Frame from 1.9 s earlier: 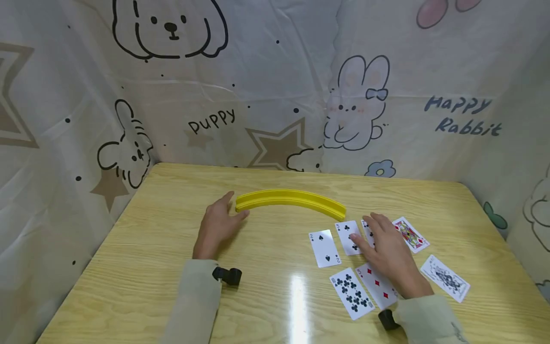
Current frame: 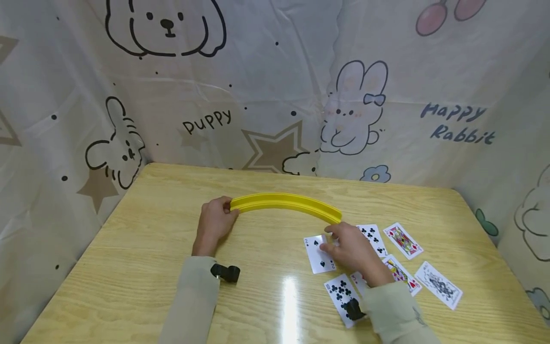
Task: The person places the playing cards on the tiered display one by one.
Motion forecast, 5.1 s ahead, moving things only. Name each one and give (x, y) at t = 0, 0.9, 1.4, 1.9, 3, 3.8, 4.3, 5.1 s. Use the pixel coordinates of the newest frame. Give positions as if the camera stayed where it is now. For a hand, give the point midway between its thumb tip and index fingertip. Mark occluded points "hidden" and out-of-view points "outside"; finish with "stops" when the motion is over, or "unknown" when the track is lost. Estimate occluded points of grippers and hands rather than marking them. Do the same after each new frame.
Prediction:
two of spades card: (319, 254) (320, 255) (319, 258) (317, 257) (309, 240) (301, 220) (290, 210) (264, 196)
right hand: (321, 236) (319, 241) (320, 242) (319, 239) (315, 226) (310, 214) (299, 204) (274, 190)

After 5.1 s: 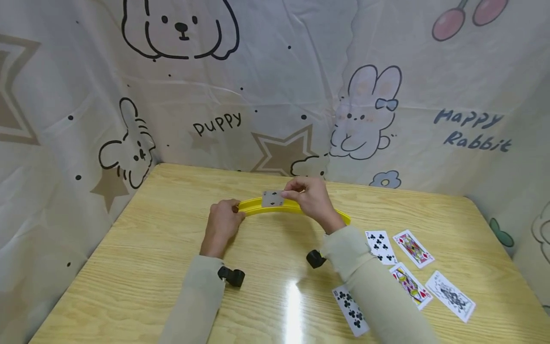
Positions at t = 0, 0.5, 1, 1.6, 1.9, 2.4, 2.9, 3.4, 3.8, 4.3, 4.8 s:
two of spades card: (272, 199) (259, 192) (254, 192) stops
right hand: (283, 193) (269, 187) (263, 186) (263, 187) (263, 187) (271, 182) (290, 192) (308, 208) (317, 218) (329, 232) (337, 247)

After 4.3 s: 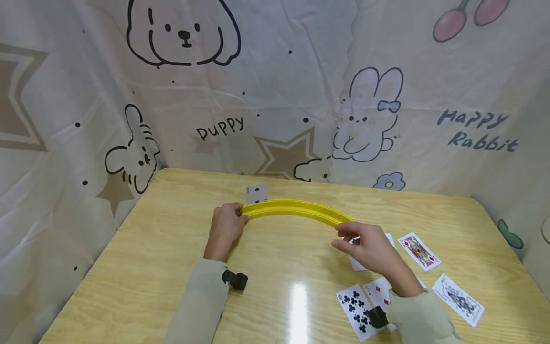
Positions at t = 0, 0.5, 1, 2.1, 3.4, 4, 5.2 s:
ten of clubs card: (358, 312) (358, 312) (358, 312) (358, 312) (359, 309) (350, 290) (335, 246)
right hand: (332, 234) (341, 250) (345, 270) (348, 289) (352, 284) (349, 271) (342, 239)

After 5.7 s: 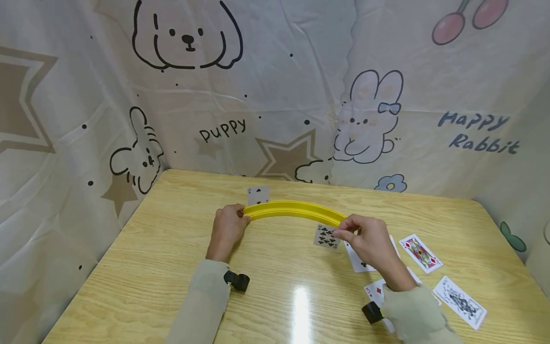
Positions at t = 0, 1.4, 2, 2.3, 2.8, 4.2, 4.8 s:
ten of clubs card: (327, 237) (290, 212) (275, 206) (269, 205) (263, 207) stops
right hand: (334, 231) (298, 206) (283, 200) (278, 200) (269, 201) (266, 203) (277, 201)

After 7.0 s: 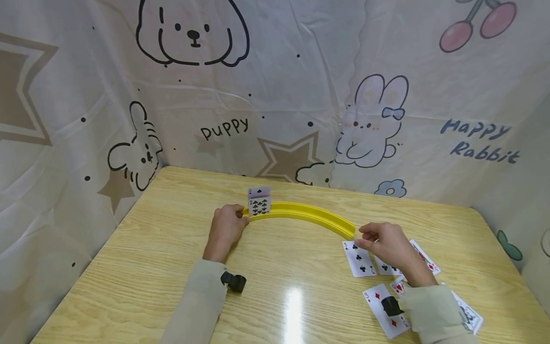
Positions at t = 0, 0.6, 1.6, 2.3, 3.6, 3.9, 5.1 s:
three of clubs card: (359, 258) (359, 258) (361, 260) (364, 262) (342, 232) (335, 225) (312, 209)
right hand: (354, 235) (355, 242) (355, 248) (355, 244) (341, 223) (336, 218) (316, 203)

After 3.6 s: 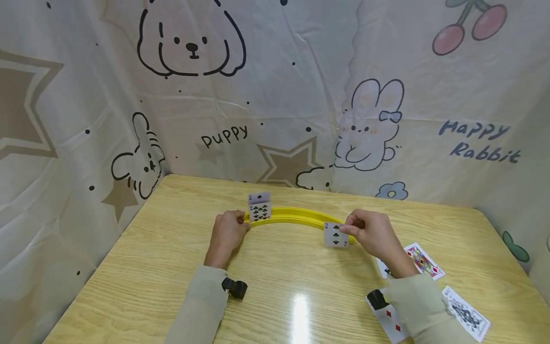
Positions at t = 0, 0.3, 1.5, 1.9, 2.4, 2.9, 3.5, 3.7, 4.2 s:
three of clubs card: (336, 235) (329, 228) (308, 214) (303, 209) (298, 204) (291, 199) stops
right hand: (341, 227) (336, 222) (315, 207) (311, 204) (305, 199) (299, 195) stops

